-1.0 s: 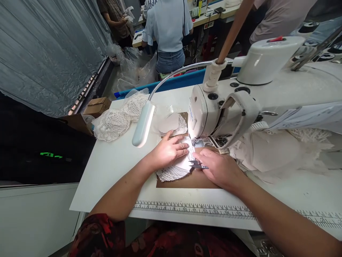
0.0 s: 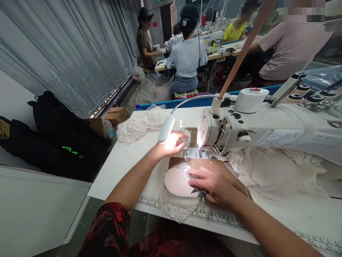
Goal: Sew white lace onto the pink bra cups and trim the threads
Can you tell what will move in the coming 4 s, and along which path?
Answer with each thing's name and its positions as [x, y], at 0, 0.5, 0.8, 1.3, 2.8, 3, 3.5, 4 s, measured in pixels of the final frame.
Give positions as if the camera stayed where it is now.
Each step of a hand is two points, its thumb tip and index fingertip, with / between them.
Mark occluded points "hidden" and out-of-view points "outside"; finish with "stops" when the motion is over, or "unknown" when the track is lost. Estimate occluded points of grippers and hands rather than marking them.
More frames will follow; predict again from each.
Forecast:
black thread snips: [199, 188] [205, 193] [207, 185] [199, 168] [194, 164] [201, 168] [197, 169] [195, 163]
pink bra cup with white lace: [182, 186] [210, 202] [212, 207] [208, 208] [215, 212] stops
pink bra cup with white lace: [181, 138] [174, 163] [180, 176] [183, 187] [184, 192] [186, 190] [181, 188] [180, 187]
left hand: [184, 143]/[187, 138] [175, 150]/[173, 152] [184, 166]/[183, 159] [187, 168]/[186, 172] [193, 173]/[192, 175] [185, 180]/[188, 176] [184, 172]/[185, 164] [189, 170]/[188, 171]
right hand: [206, 189]/[191, 187] [204, 193]/[210, 197] [200, 186]/[208, 193] [191, 172]/[196, 175] [193, 168]/[191, 165] [193, 169]/[194, 173] [189, 170]/[193, 175] [196, 165]/[190, 162]

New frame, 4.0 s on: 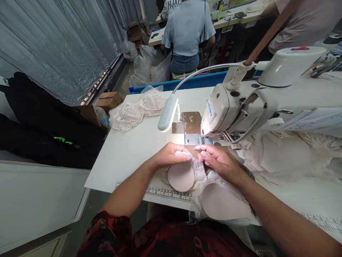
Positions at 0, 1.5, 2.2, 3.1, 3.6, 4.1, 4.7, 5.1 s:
black thread snips: [198, 151] [197, 154] [192, 159] [196, 159] [230, 175] [218, 178] [206, 181] [199, 182]
pink bra cup with white lace: [222, 201] [222, 201] [222, 201] [222, 201] [222, 201] [173, 134] [148, 100] [151, 101]
pink bra cup with white lace: [182, 175] [184, 182] [184, 179] [185, 180] [185, 179] [168, 162] [123, 113] [125, 116]
left hand: [193, 159]/[191, 160] [194, 167]/[196, 165] [189, 162]/[187, 162] [192, 163]/[188, 164] [189, 165]/[186, 163] [166, 153]/[159, 156] [126, 115]/[126, 109] [167, 143]/[167, 134]
right hand: [200, 153]/[193, 150] [198, 156]/[198, 158] [196, 159]/[193, 158] [194, 161]/[191, 161] [216, 180]/[215, 172] unknown

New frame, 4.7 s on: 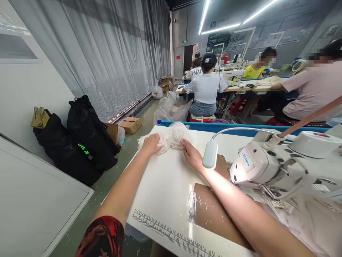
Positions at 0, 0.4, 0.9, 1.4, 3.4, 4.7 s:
black thread snips: [242, 238] [230, 236] outside outside outside outside
left hand: [159, 143]/[161, 138] [200, 181]/[200, 171] [314, 235]/outside outside [197, 226]/[192, 191] outside
right hand: [184, 148]/[178, 140] [236, 238]/[230, 237] outside outside outside outside

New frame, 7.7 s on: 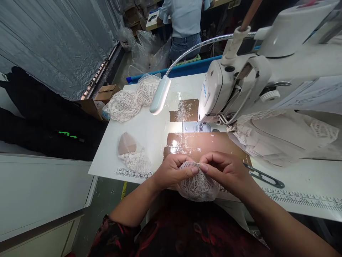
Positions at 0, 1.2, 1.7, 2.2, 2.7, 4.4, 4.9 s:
pink bra cup with white lace: [197, 183] [188, 150] [186, 140] [185, 136] [181, 139] [139, 145] [139, 145]
pink bra cup with white lace: [131, 151] [131, 151] [131, 151] [131, 151] [131, 151] [186, 182] [190, 178]
left hand: [201, 170]/[196, 172] [201, 142]/[206, 139] [200, 135]/[203, 132] [198, 131]/[201, 126] [185, 137]/[186, 130] [180, 193]/[186, 159] [188, 202]/[201, 171]
right hand: [199, 164]/[202, 171] [214, 146]/[204, 146] [214, 140]/[202, 134] [213, 141]/[202, 137] [207, 140]/[200, 135] [194, 189]/[190, 188] unknown

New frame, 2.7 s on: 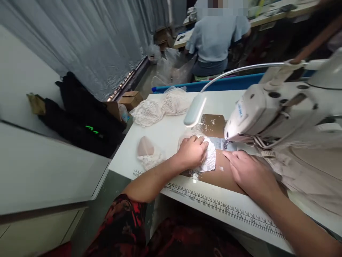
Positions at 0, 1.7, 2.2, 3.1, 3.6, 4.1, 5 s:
pink bra cup with white lace: [200, 153] [157, 150] stops
pink bra cup with white lace: [149, 153] [207, 201] [216, 198] [212, 186] [226, 189] [219, 205] [225, 209]
left hand: [206, 152]/[208, 145] [200, 211]/[211, 176] [214, 223]/[228, 192] [193, 175]/[201, 174] [206, 199]/[200, 199] [218, 206]/[216, 197] [225, 186]/[218, 190]
right hand: [232, 160]/[223, 153] [217, 211]/[211, 208] unknown

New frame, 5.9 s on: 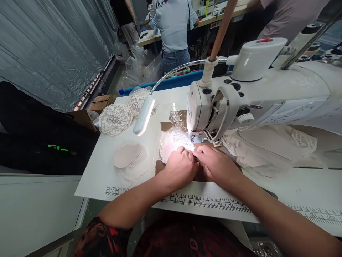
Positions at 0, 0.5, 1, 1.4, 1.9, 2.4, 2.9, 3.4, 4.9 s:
pink bra cup with white lace: [175, 148] [176, 142] [175, 138] [173, 138] [189, 174] [193, 174] [185, 165] [179, 155] [178, 154]
left hand: [196, 161]/[194, 167] [192, 150]/[195, 146] [189, 147]/[192, 141] [183, 145]/[187, 137] [184, 170]/[192, 162] [193, 165]/[193, 150] [182, 158]/[192, 145] [190, 161]/[185, 162] [186, 165]/[195, 162]
right hand: [200, 159]/[196, 160] [205, 153]/[195, 149] [206, 153]/[194, 147] [206, 155]/[195, 151] [203, 158]/[194, 154] [208, 155]/[196, 151] [204, 153]/[195, 150] [208, 158]/[199, 158] [209, 166]/[201, 168]

